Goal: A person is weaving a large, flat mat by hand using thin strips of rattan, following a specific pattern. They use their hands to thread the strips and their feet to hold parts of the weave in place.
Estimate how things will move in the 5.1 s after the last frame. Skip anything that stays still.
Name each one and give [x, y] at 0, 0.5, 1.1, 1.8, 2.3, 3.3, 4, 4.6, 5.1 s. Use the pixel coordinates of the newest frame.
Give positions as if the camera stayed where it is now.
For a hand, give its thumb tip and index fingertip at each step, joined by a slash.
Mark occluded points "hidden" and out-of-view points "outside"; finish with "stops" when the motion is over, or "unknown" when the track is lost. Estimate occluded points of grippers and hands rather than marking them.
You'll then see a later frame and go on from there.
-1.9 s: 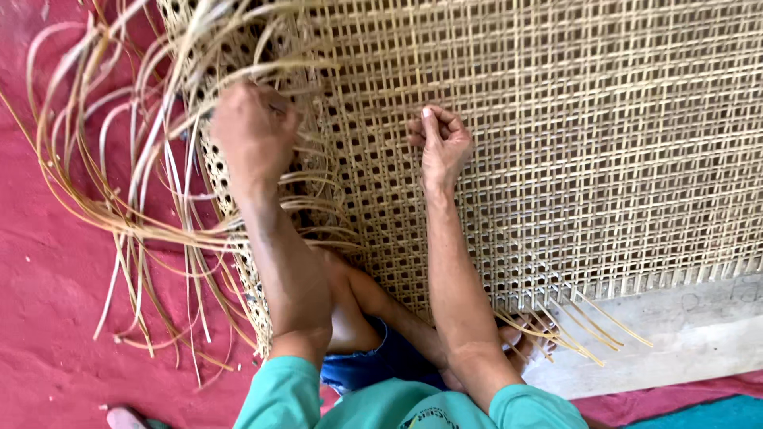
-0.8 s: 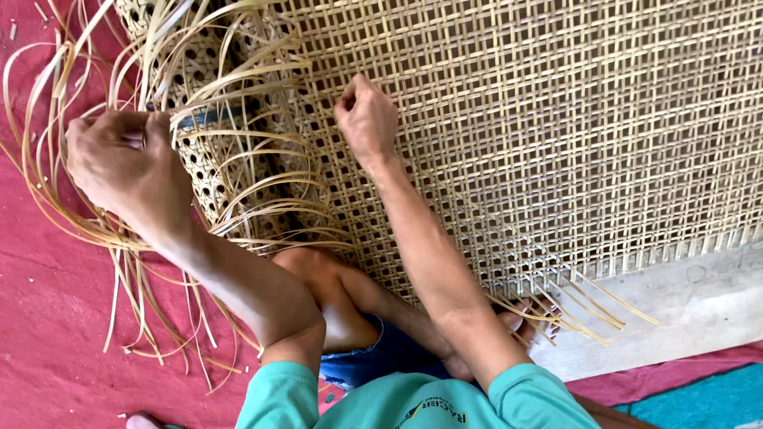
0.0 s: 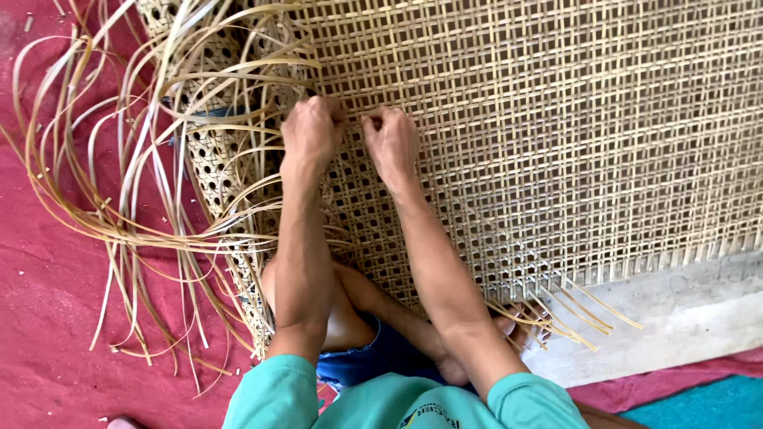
thin rattan strip: [353, 114] [349, 115] [366, 118] [356, 114] [382, 135] [408, 153] [481, 206] [515, 225] [497, 208]
left hand: [342, 126]/[344, 123] [338, 124]/[343, 124] [335, 123]/[347, 116] [343, 121]/[344, 122] [342, 120]/[344, 124] [319, 97]/[317, 96] [317, 81]/[312, 78] [314, 82]/[309, 76] [445, 172]/[434, 160]
right hand: [366, 118]/[368, 119] [359, 124]/[363, 123] [380, 122]/[381, 124] [371, 117]/[374, 109] [432, 138]/[428, 135] [520, 203]/[524, 204] [737, 355]/[733, 345] [742, 377]/[745, 384] [697, 344]/[710, 346]

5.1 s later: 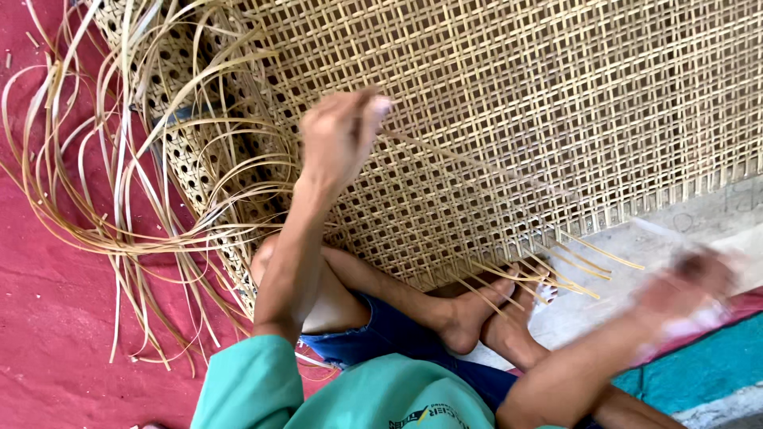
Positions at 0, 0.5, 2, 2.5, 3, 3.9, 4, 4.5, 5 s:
thin rattan strip: [477, 164] [324, 98] [295, 48] [304, 44] [302, 52] [313, 62] [315, 57] [310, 65] [319, 97]
left hand: [393, 115]/[388, 110] [379, 127]/[382, 131] [298, 117]/[301, 119] [312, 114]/[311, 113] [317, 115]/[316, 113] [341, 123]/[341, 123] [340, 130]/[342, 127] [340, 122]/[344, 124] [277, 122]/[286, 121]
right hand: [710, 280]/[724, 280] [417, 120]/[421, 117] [343, 108]/[336, 96] [338, 108]/[343, 106] [338, 105]/[343, 108] [362, 116]/[369, 117] [358, 116]/[368, 117] [363, 115]/[368, 114] [390, 111]/[394, 111]

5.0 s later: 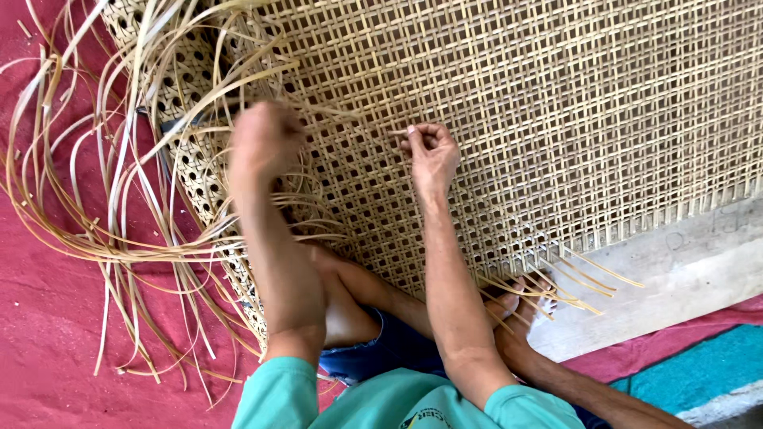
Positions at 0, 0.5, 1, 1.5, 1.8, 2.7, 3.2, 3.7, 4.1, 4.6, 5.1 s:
thin rattan strip: [340, 113] [449, 147] [384, 135] [399, 137] [371, 125] [403, 141] [498, 176] [565, 235] [474, 193] [417, 151] [412, 143]
left hand: [296, 138]/[305, 137] [424, 151]/[434, 134] [370, 151]/[375, 152] [384, 144]/[386, 147] [334, 130]/[328, 133] [364, 127]/[361, 109] [345, 111]/[362, 96] [495, 195]/[492, 187] [446, 193]/[421, 203] [402, 167]/[400, 166] [394, 161]/[395, 160]
right hand: [409, 129]/[413, 129] [471, 151]/[474, 151] [394, 140]/[402, 141] [413, 139]/[417, 140] [438, 141]/[441, 143] [444, 147]/[442, 139] [652, 250]/[648, 226] [740, 304]/[747, 311] [513, 196]/[524, 193] [434, 153]/[433, 154] [428, 158]/[429, 154]

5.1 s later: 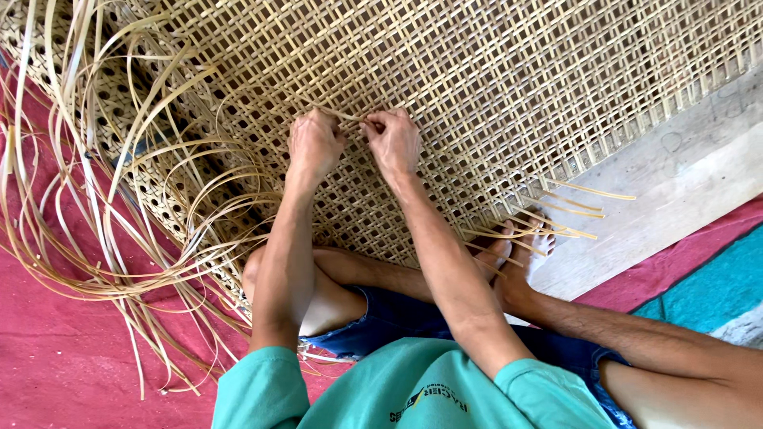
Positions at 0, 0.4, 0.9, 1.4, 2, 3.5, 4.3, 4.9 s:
thin rattan strip: [348, 117] [414, 127] [365, 121] [379, 121] [330, 120] [541, 152] [393, 133] [389, 127]
left hand: [338, 139]/[340, 138] [394, 139]/[395, 123] [364, 149]/[368, 145] [364, 136]/[369, 134] [297, 136]/[296, 129] [439, 148]/[438, 131] [384, 154]/[388, 152] [382, 151]/[388, 146]
right hand: [367, 127]/[368, 122] [422, 129]/[424, 127] [379, 128]/[386, 128] [391, 124]/[396, 121] [420, 121]/[424, 120] [677, 168]/[686, 161] [410, 132]/[410, 131] [407, 136]/[410, 131]

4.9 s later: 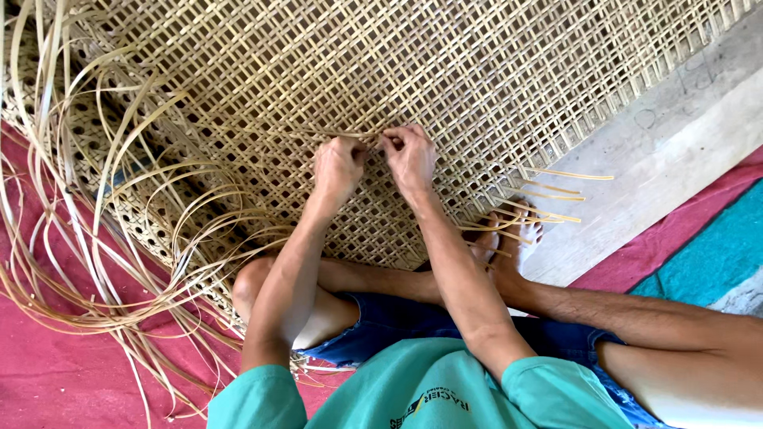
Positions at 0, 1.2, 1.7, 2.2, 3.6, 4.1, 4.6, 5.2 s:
thin rattan strip: [364, 136] [389, 139] [380, 143] [473, 142] [412, 150] [408, 142] [451, 147] [431, 149]
left hand: [360, 159]/[366, 154] [385, 156]/[388, 154] [350, 159]/[343, 165] [378, 137]/[379, 131] [408, 175]/[404, 175] [405, 163]/[407, 161] [438, 164]/[442, 160] [424, 165]/[427, 162]
right hand: [382, 142]/[385, 137] [403, 142]/[407, 138] [436, 128]/[438, 125] [624, 154]/[630, 159] [423, 148]/[423, 143] [427, 147]/[431, 143] [467, 146]/[469, 144] [441, 149]/[443, 144]

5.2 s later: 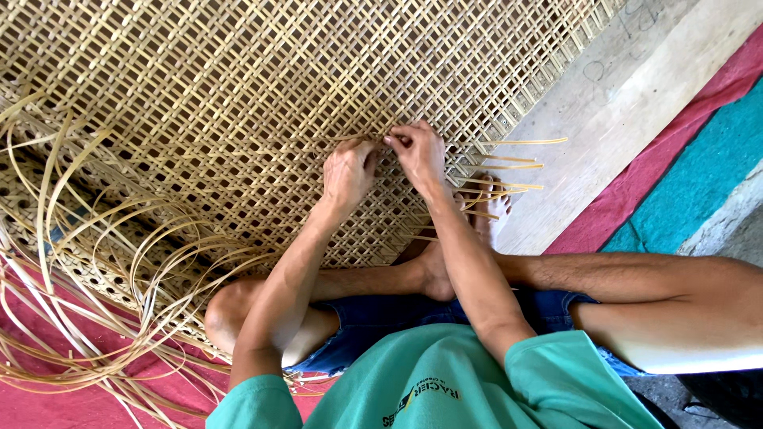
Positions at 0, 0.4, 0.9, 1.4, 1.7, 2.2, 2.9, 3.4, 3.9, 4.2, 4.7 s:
thin rattan strip: [379, 142] [397, 137] [390, 133] [489, 136] [517, 169] [424, 155] [410, 149] [469, 134] [437, 142] [435, 140] [464, 132]
left hand: [375, 160]/[378, 156] [359, 155]/[363, 150] [352, 143]/[352, 140] [383, 146]/[383, 134] [465, 166]/[458, 161] [410, 178]/[402, 188] [402, 173]/[403, 176] [456, 142]/[460, 129] [436, 161]/[440, 153] [430, 157]/[440, 151] [430, 154]/[423, 145]
right hand: [390, 140]/[391, 134] [429, 124]/[431, 122] [448, 120]/[444, 117] [671, 136]/[668, 137] [663, 163]/[663, 159] [449, 137]/[449, 134] [415, 142]/[422, 138] [480, 127]/[482, 126] [441, 136]/[445, 137] [438, 140]/[443, 137] [495, 113]/[495, 114]

